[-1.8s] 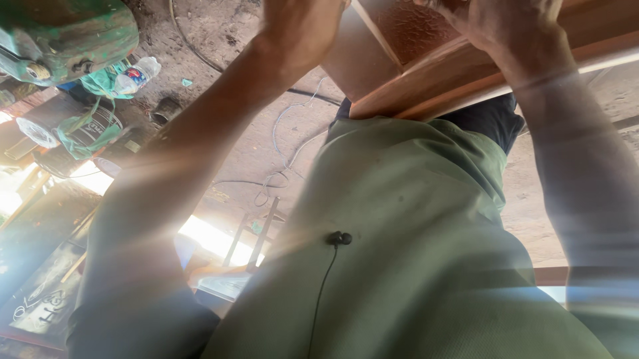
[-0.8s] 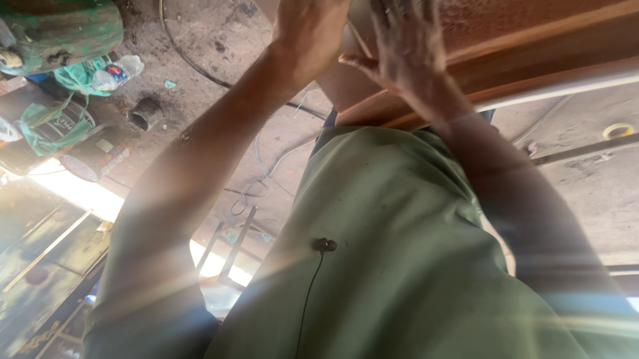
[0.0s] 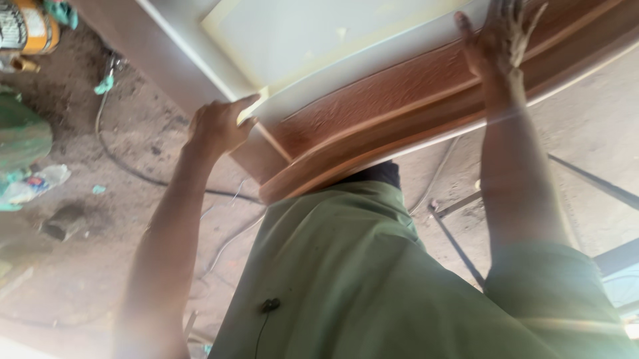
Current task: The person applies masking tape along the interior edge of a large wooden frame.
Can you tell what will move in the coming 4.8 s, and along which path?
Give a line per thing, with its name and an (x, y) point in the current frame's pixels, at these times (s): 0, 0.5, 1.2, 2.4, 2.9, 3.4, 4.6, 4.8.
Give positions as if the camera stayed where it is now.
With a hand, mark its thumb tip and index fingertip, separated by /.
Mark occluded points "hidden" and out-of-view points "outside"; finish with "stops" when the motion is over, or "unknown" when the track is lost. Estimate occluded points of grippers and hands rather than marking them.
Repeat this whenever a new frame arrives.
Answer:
masking tape roll: (248, 110) (247, 113) (248, 112) (220, 128) (231, 123) (260, 179) (458, 97) (481, 93)
dark square scraper: hidden outside outside (276, 86) (278, 84) (296, 63) (315, 109) (315, 109)
left hand: (255, 122)/(257, 97) (254, 123)/(254, 98) (254, 123)/(250, 91) (247, 114)/(243, 91) (258, 104)/(250, 95) (281, 190)/(279, 174) (475, 121)/(476, 107) (498, 90)/(488, 68)
right hand: (453, 9)/outside outside outside (263, 85)/(268, 73) (260, 86)/(273, 71) (283, 62)/(287, 47) (471, 71)/(473, 67) outside/(506, 0)

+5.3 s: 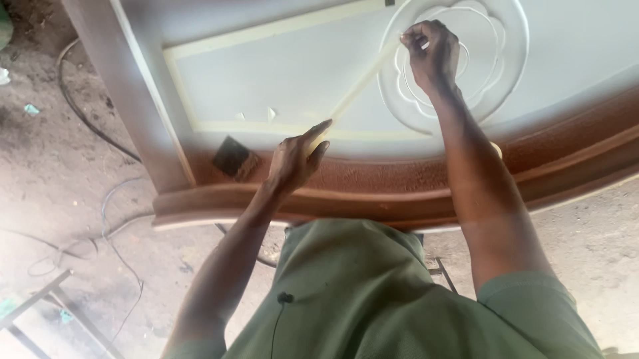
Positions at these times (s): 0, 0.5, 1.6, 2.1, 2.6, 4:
masking tape roll: (313, 148) (316, 104) (315, 97) (312, 101) (317, 115) (330, 162)
left hand: (325, 145)/(327, 123) (323, 102)/(326, 80) (320, 97)/(324, 78) (318, 101)/(323, 78) (322, 113)/(326, 84) (335, 189)/(348, 182)
right hand: (404, 39)/(406, 40) outside outside unknown

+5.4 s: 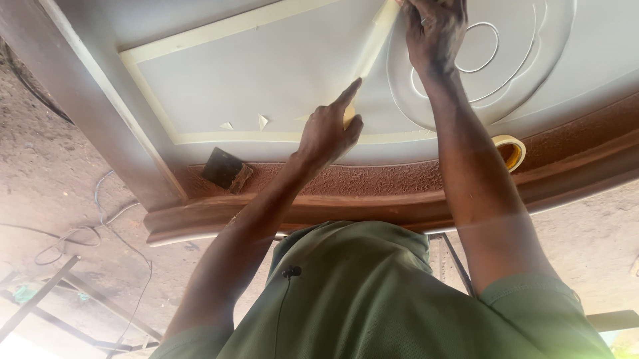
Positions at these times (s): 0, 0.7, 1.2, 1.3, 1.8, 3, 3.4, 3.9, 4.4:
masking tape roll: (348, 116) (350, 119) (350, 118) (351, 120) (344, 112) (329, 240) (392, 265) (365, 311) (386, 249)
left hand: (353, 120)/(352, 80) (354, 124)/(354, 83) (355, 124)/(353, 83) (356, 125)/(353, 84) (361, 118)/(354, 110) (343, 251)/(347, 241) (397, 292)/(406, 285) (377, 332)/(393, 333) (395, 249)/(388, 227)
right hand: (406, 3)/outside (400, 5)/outside outside outside (370, 49)/outside (365, 66)/(406, 5) (419, 203)/(411, 164) (379, 259)/(372, 243) (423, 112)/(428, 114)

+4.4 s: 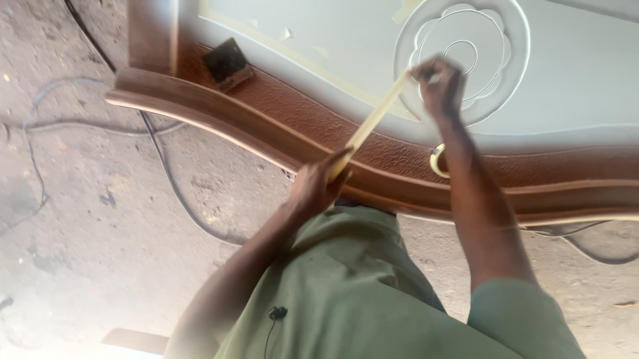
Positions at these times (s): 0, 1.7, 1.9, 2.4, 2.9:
masking tape roll: (338, 167) (342, 106) (346, 109) (425, 176) (373, 141)
left hand: (347, 168)/(349, 146) (349, 106)/(355, 81) (353, 107)/(358, 82) (441, 193)/(454, 184) (391, 166)/(403, 151)
right hand: (408, 71)/(411, 74) (405, 16)/outside (393, 26)/outside (400, 34)/outside (430, 7)/outside

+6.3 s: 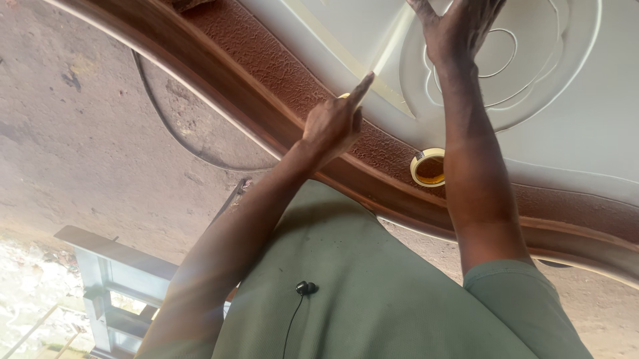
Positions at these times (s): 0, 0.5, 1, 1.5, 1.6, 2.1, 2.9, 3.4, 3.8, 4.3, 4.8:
masking tape roll: (345, 102) (418, 184) (329, 157) (322, 157) (319, 165) (301, 228) (367, 185) (357, 127) (359, 127) (362, 128) (438, 184)
left hand: (355, 108)/(367, 72) (399, 148)/(412, 130) (343, 183)/(358, 174) (333, 189)/(348, 175) (330, 197)/(345, 184) (300, 257)/(321, 259) (374, 183)/(380, 152) (358, 122)/(370, 87) (357, 125)/(370, 87) (370, 126)/(373, 90) (434, 213)/(436, 201)

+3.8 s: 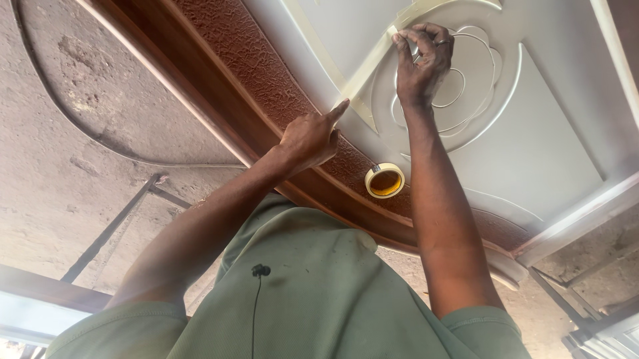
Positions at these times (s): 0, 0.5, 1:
masking tape roll: (329, 134) (332, 135) (393, 196)
left hand: (328, 131)/(344, 97) (341, 134)/(346, 100) (388, 222)/(390, 212)
right hand: (394, 35)/(400, 34) (390, 27)/(457, 0) (364, 60)/(408, 11)

